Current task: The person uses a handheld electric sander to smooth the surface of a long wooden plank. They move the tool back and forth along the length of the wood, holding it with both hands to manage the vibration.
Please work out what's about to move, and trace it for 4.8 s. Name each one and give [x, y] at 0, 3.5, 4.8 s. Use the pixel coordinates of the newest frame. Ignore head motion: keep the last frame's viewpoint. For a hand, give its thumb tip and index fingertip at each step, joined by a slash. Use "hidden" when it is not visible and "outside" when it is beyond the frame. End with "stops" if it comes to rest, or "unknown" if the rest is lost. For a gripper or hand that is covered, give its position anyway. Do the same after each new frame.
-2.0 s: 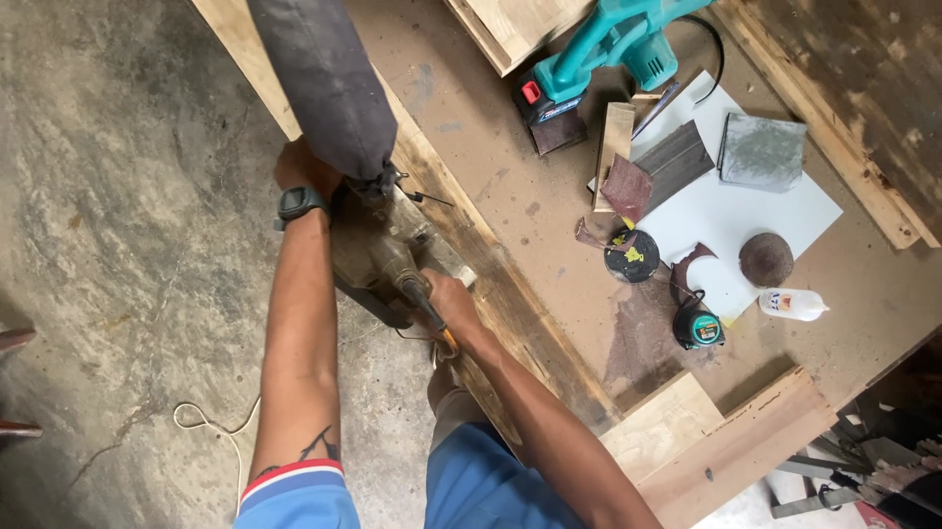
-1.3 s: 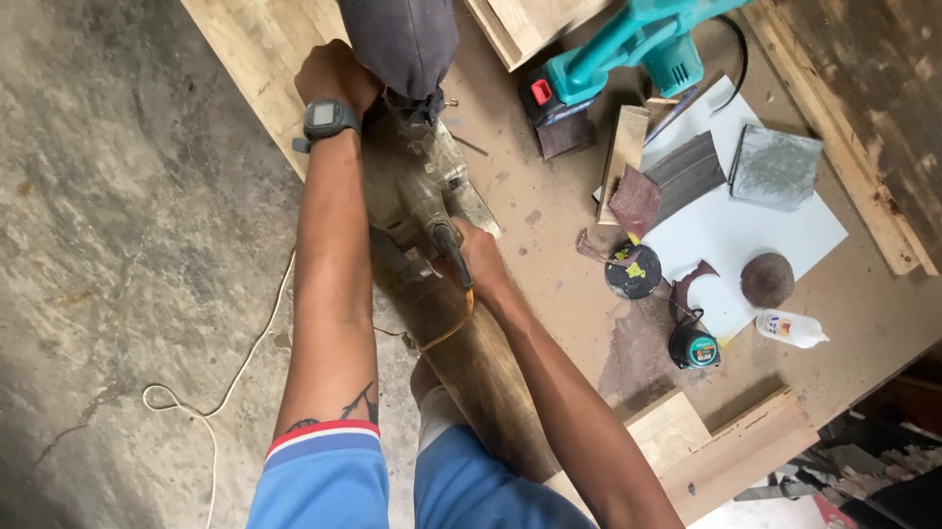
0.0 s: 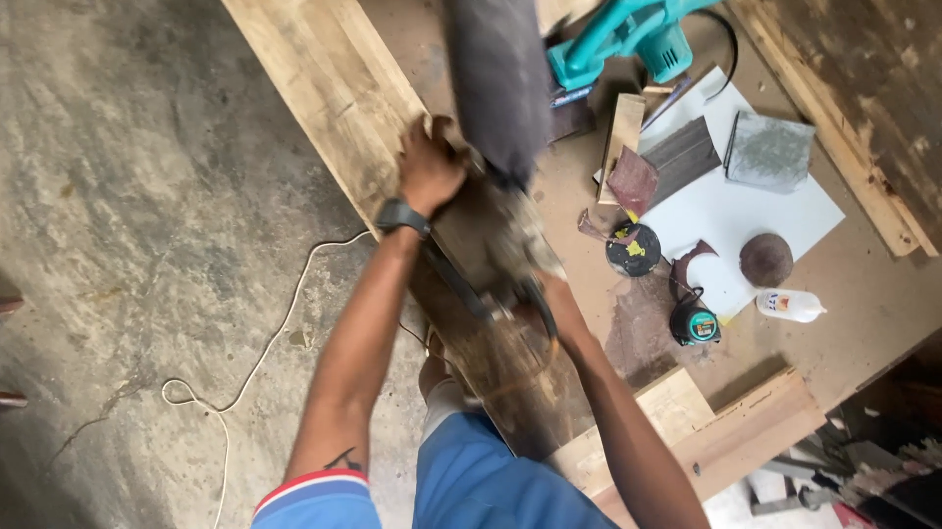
belt sander with grey dust bag: [497, 220] [422, 102] [371, 177]
left hand: [468, 153]/[446, 119] [363, 22]/[353, 9] [337, 87]/[326, 101]
right hand: [518, 298]/[521, 291] [455, 188]/[457, 175] [391, 241]/[395, 240]

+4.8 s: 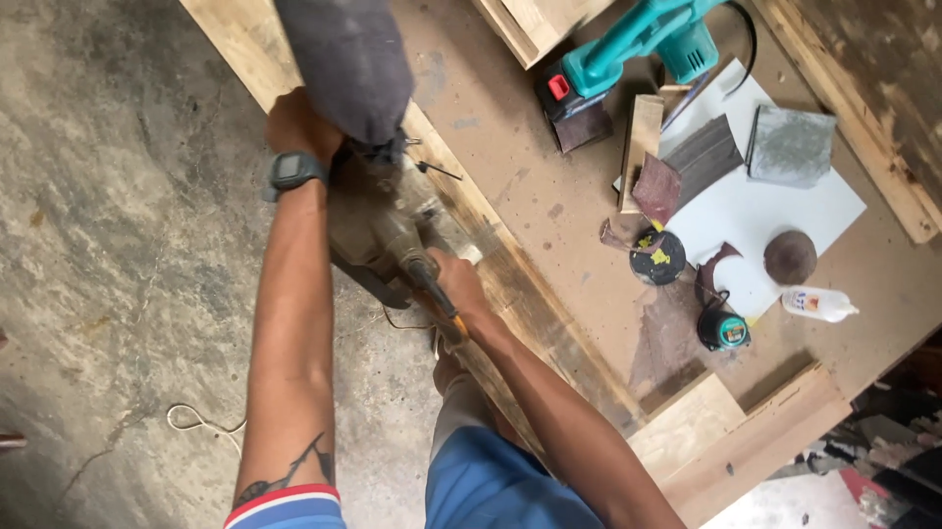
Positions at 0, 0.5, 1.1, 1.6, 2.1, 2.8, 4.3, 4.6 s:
belt sander with grey dust bag: [383, 203] [343, 216] [358, 169] [421, 123] [434, 152] [341, 182] [378, 63] [366, 61]
left hand: [336, 107]/[325, 124] [271, 120]/[278, 133] [302, 69]/[291, 82] [373, 32]/[356, 39] [389, 58]/[376, 61] [266, 75]/[273, 85] outside outside
right hand: [412, 272]/[415, 269] [373, 287]/[383, 278] [386, 233]/[392, 233] [445, 210]/[451, 195] [455, 240]/[459, 218] [378, 245]/[375, 241] [400, 144]/[404, 132] [395, 140]/[397, 135]

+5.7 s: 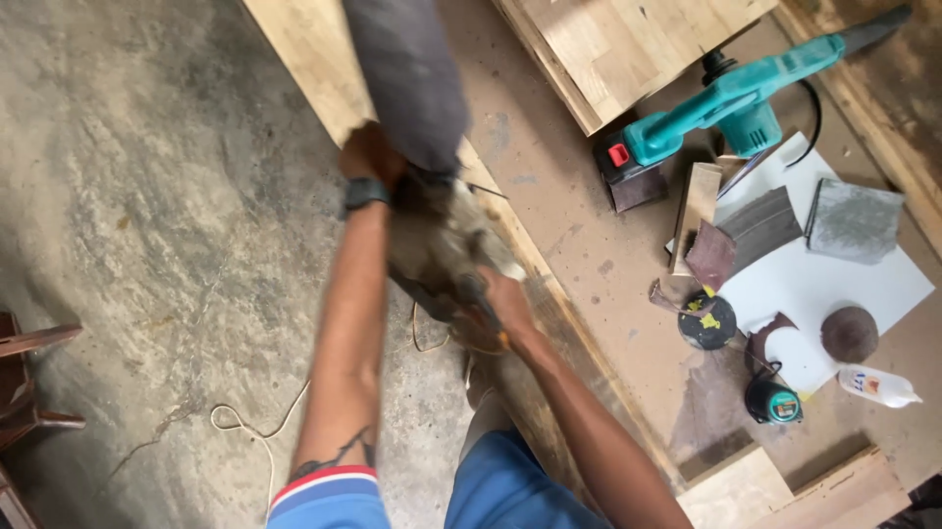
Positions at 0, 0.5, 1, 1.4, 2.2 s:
belt sander with grey dust bag: [439, 228] [584, 368] [517, 273] [415, 106] [481, 185]
left hand: [387, 148]/[383, 142] [536, 297]/[529, 296] [493, 237]/[473, 204] [387, 69]/[371, 58] [454, 160]/[435, 144]
right hand: [489, 280]/[471, 270] [581, 449]/[598, 413] [532, 349]/[540, 337] [435, 190]/[445, 170] [498, 280]/[491, 241]

